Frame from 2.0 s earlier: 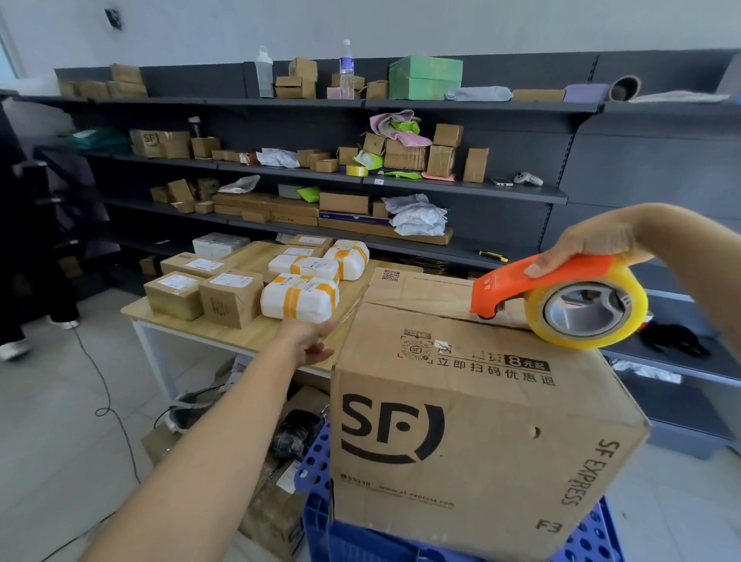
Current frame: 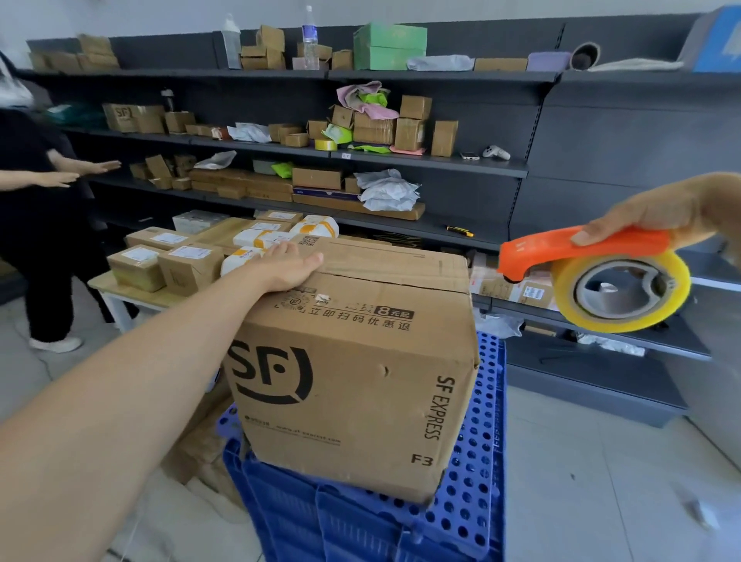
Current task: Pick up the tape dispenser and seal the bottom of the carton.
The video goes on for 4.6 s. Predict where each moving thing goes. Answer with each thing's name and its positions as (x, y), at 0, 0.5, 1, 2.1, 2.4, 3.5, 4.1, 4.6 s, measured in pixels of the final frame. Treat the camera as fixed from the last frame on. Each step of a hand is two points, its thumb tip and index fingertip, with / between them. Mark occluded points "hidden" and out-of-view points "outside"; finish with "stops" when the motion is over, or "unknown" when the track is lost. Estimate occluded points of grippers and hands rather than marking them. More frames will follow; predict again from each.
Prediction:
brown SF Express carton: (353, 365) (369, 365) (378, 363) (399, 365) (413, 368) (408, 377) (404, 373) (407, 370)
orange tape dispenser with yellow tape roll: (602, 273) (608, 306) (628, 313) (637, 344) (613, 349) (646, 379) (577, 372) (542, 361)
left hand: (321, 253)/(293, 241) (333, 259)/(312, 245) (395, 275)/(351, 253) (448, 264)/(393, 277) (519, 298)/(442, 295) (507, 308)/(443, 280) (495, 321)/(433, 280) (510, 298)/(435, 277)
right hand: (605, 234)/(592, 236) (582, 299)/(580, 310) (615, 300)/(597, 309) (630, 338)/(572, 330) (603, 342)/(549, 337) (633, 379)/(584, 366) (533, 365)/(534, 354) (516, 361)/(524, 346)

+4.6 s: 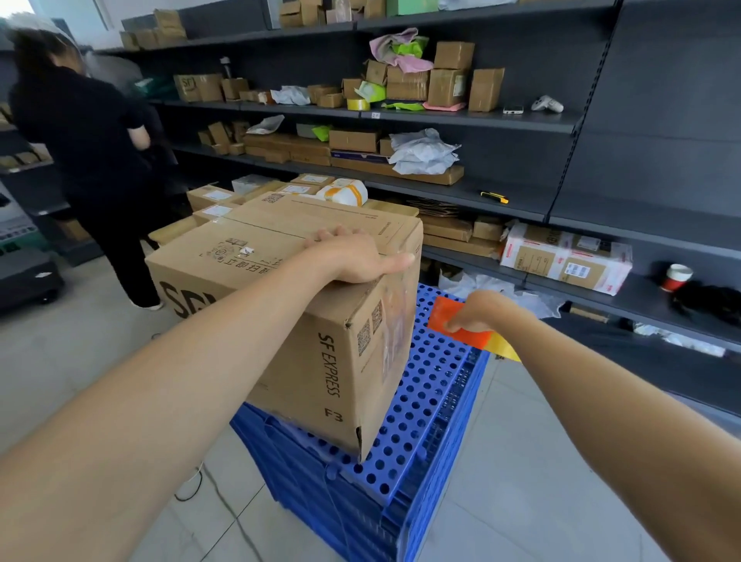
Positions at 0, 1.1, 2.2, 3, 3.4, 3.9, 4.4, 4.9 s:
brown SF Express carton: (301, 319) (298, 314) (288, 315) (286, 318) (286, 318) (287, 317) (287, 316) (261, 242)
orange tape dispenser with yellow tape roll: (472, 330) (440, 354) stops
left hand: (410, 257)/(356, 233) (352, 231)/(320, 215) (266, 216)/(231, 212) (256, 216)/(226, 213) (242, 215)/(222, 220) (256, 215)/(234, 217) (254, 212)/(233, 215) (181, 126)/(176, 154)
right hand: (448, 328)/(471, 315) (432, 230)/(419, 246) (371, 240)/(372, 266) (372, 244)/(373, 267) (378, 241)/(375, 266) (362, 238)/(379, 267) (356, 235)/(377, 268) (330, 122)/(350, 174)

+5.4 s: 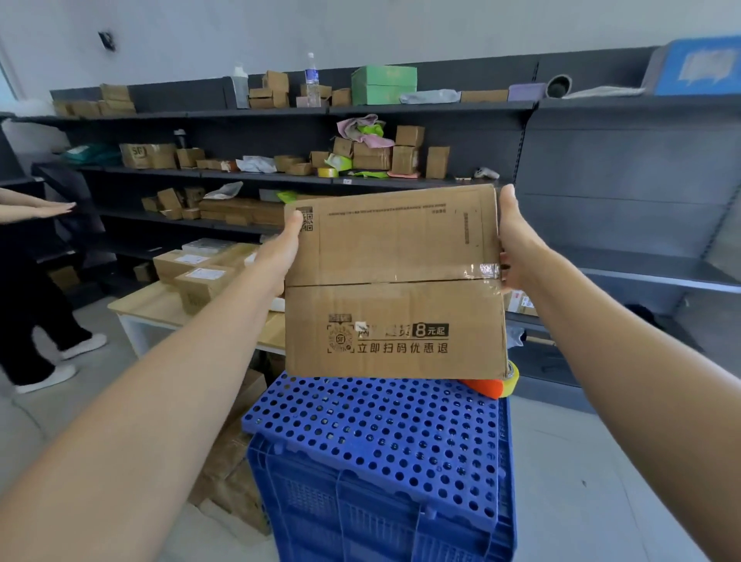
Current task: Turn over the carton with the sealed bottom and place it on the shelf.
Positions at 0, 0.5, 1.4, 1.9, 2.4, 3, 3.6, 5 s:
brown SF Express carton: (396, 284) (405, 328) (413, 313) (393, 287) (391, 343) (374, 321) (370, 344) (408, 335)
left hand: (299, 200)/(299, 244) (309, 245)/(312, 268) (329, 330)/(333, 329) (300, 281)/(322, 298) (319, 279)/(312, 298) (279, 264)/(282, 287) (307, 298)/(268, 326) (336, 299)/(329, 293)
right hand: (509, 185)/(470, 232) (499, 216)/(476, 263) (500, 270)/(475, 310) (506, 269)/(476, 301) (497, 285)/(470, 314) (475, 261)/(449, 282) (484, 265)/(477, 292) (473, 283)/(467, 286)

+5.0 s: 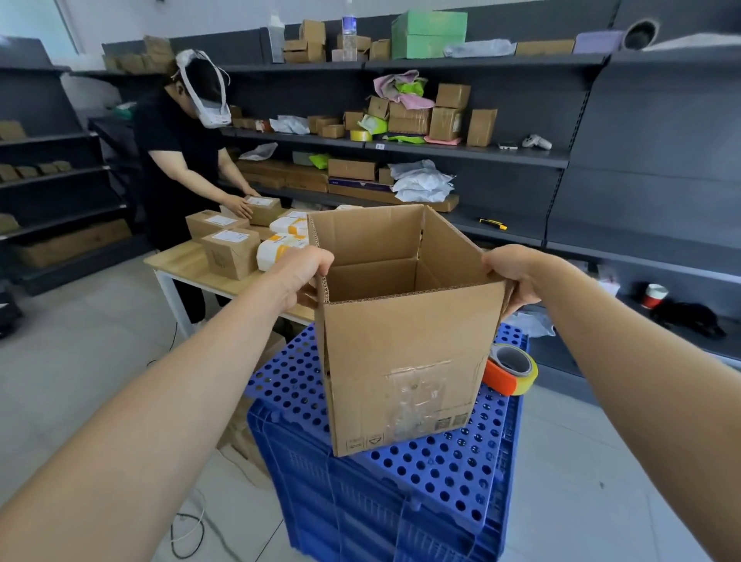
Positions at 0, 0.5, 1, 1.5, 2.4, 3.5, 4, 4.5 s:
brown SF Express carton: (405, 324) (384, 324) (389, 242) (554, 204) outside outside outside outside
left hand: (327, 280)/(320, 272) (319, 274)/(312, 271) (310, 215)/(314, 214) (473, 182)/(474, 182) (670, 190)/(673, 189) (698, 172)/(702, 166) (714, 183)/(699, 181) outside/(739, 188)
right hand: (488, 273)/(482, 274) (462, 263)/(461, 274) (490, 211)/(493, 216) (658, 192)/(654, 198) outside outside outside outside

